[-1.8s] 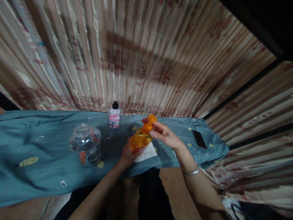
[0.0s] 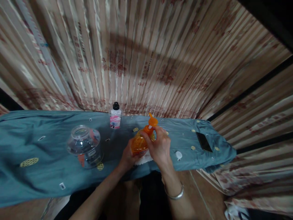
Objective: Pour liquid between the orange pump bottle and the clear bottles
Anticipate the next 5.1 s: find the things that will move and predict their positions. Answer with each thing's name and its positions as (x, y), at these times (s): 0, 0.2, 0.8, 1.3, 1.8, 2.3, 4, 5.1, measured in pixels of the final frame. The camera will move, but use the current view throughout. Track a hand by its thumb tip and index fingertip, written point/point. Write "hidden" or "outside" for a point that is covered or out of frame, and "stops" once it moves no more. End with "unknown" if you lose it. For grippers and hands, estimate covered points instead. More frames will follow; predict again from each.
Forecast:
white tissue: (145, 158) (145, 158) (145, 158) (145, 158) (145, 158) (145, 158) (145, 157) (140, 127)
right hand: (142, 131)/(146, 129) (140, 133)/(148, 123) (140, 134)/(148, 125) (142, 135)/(149, 120) (144, 134)/(146, 121) (146, 134)/(144, 126) (149, 147)/(155, 141) (147, 125)/(146, 128)

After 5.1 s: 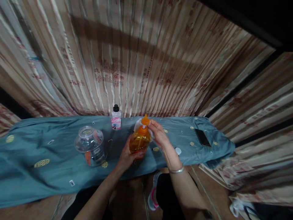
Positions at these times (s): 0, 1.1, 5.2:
white tissue: (139, 125) (139, 133) (151, 124)
right hand: (145, 123)/(145, 126) (133, 134)/(140, 127) (150, 121)/(138, 121)

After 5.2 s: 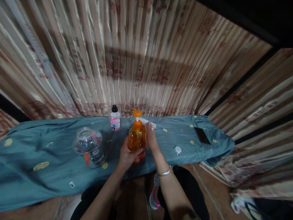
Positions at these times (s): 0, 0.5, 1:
white tissue: (149, 124) (134, 165) (147, 164)
left hand: (143, 148)/(135, 139) (138, 141)/(129, 133) (136, 144)/(127, 135)
right hand: (148, 122)/(136, 122) (142, 142)/(132, 142) (152, 150)/(145, 152)

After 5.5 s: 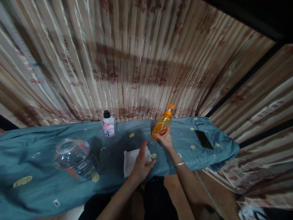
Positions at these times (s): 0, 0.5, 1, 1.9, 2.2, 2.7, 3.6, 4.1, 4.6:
small clear bottle with pink label: (108, 126) (108, 126) (108, 126) (108, 129) (122, 146) (138, 157) (141, 156) (141, 156) (134, 151)
black bottle cap: (107, 114) (107, 114) (107, 114) (107, 116) (128, 131) (143, 141) (146, 140) (147, 140) (161, 137)
left hand: (153, 160)/(146, 143) (145, 162)/(140, 145) (136, 169)/(132, 150) (125, 158)/(112, 144) (130, 157)/(113, 139) (142, 170)/(135, 146) (145, 171)/(136, 147) (145, 171)/(137, 146) (140, 167)/(128, 145)
right hand: (155, 134)/(163, 128) (157, 130)/(165, 124) (158, 131)/(168, 125) (104, 122)/(107, 115) (122, 134)/(125, 134) (139, 144)/(137, 140) (145, 144)/(147, 137) (144, 143)/(142, 138) (155, 137)/(156, 138)

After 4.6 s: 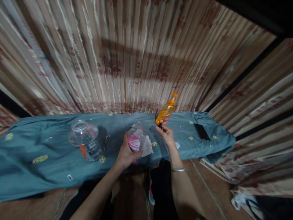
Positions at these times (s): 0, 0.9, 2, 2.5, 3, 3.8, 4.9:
small clear bottle with pink label: (136, 138) (135, 134) (140, 136) (140, 136) (139, 136) (142, 134) (142, 134)
black bottle cap: (161, 126) (165, 141) stops
large clear bottle with orange handle: (86, 141) (86, 141) (86, 141) (89, 141) (98, 135) (113, 125) (108, 133)
left hand: (141, 150)/(130, 132) (144, 142)/(131, 131) (84, 144)/(77, 140) (100, 154)/(89, 146) (100, 150)/(91, 144) (104, 143)/(102, 137) (88, 140)/(91, 135)
right hand: (156, 127)/(156, 128) (147, 145)/(148, 131) (136, 148)/(141, 143) (136, 148)/(141, 143) (136, 147)/(140, 142) (138, 145)/(141, 139) (141, 145)/(143, 137)

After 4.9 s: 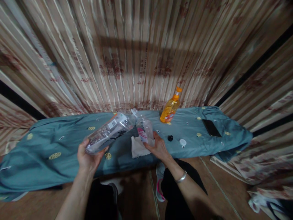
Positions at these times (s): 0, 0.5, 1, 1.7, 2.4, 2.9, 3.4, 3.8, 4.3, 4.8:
large clear bottle with orange handle: (111, 131) (107, 134) (103, 135) (103, 134) (102, 134) (100, 134) (98, 134) (96, 135) stops
left hand: (93, 138)/(96, 133) (88, 139)/(93, 132) (83, 142)/(84, 133) (87, 140)/(82, 133) (87, 141)/(81, 129) (89, 144)/(83, 133) (92, 146)/(85, 136) (93, 146)/(84, 135) (92, 147)/(83, 134) (91, 147)/(83, 134)

